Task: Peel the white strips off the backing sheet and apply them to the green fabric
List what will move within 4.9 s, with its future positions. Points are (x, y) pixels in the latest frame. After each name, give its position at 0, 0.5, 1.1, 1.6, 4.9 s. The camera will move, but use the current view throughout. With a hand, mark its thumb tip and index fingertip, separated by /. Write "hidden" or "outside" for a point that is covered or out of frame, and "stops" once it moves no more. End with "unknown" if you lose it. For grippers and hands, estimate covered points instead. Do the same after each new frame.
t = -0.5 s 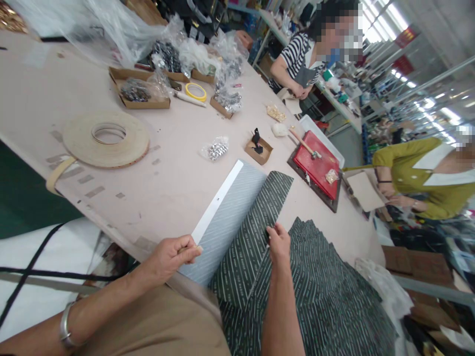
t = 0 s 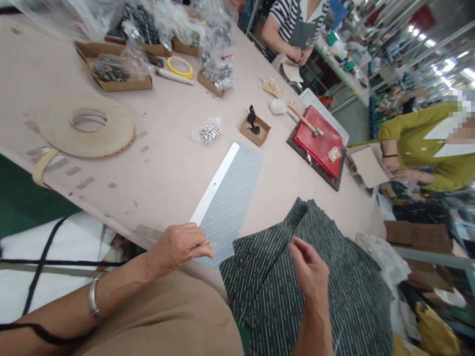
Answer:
green patterned fabric piece with pale back: (226, 203) (226, 203) (226, 203) (214, 207) hidden
left hand: (212, 253)/(195, 251) (204, 243)/(202, 242) (195, 239)/(192, 250) (189, 234)/(186, 246) unknown
right hand: (295, 251)/(296, 244) (211, 245)/(205, 245) (223, 189)/(221, 193) (219, 187)/(228, 182) unknown

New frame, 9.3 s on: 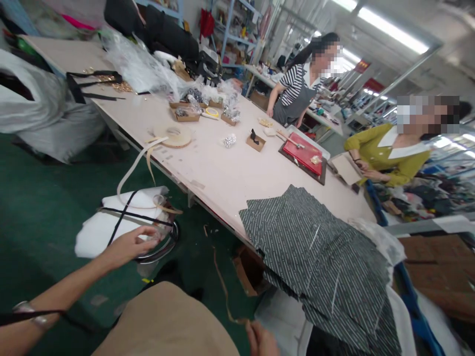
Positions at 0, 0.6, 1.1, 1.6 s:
tan tape backing strip: hidden (230, 274) (197, 259) (183, 259)
left hand: (156, 244)/(157, 234) (160, 247)/(154, 250) (197, 241)/(201, 256) (183, 265)/(195, 256)

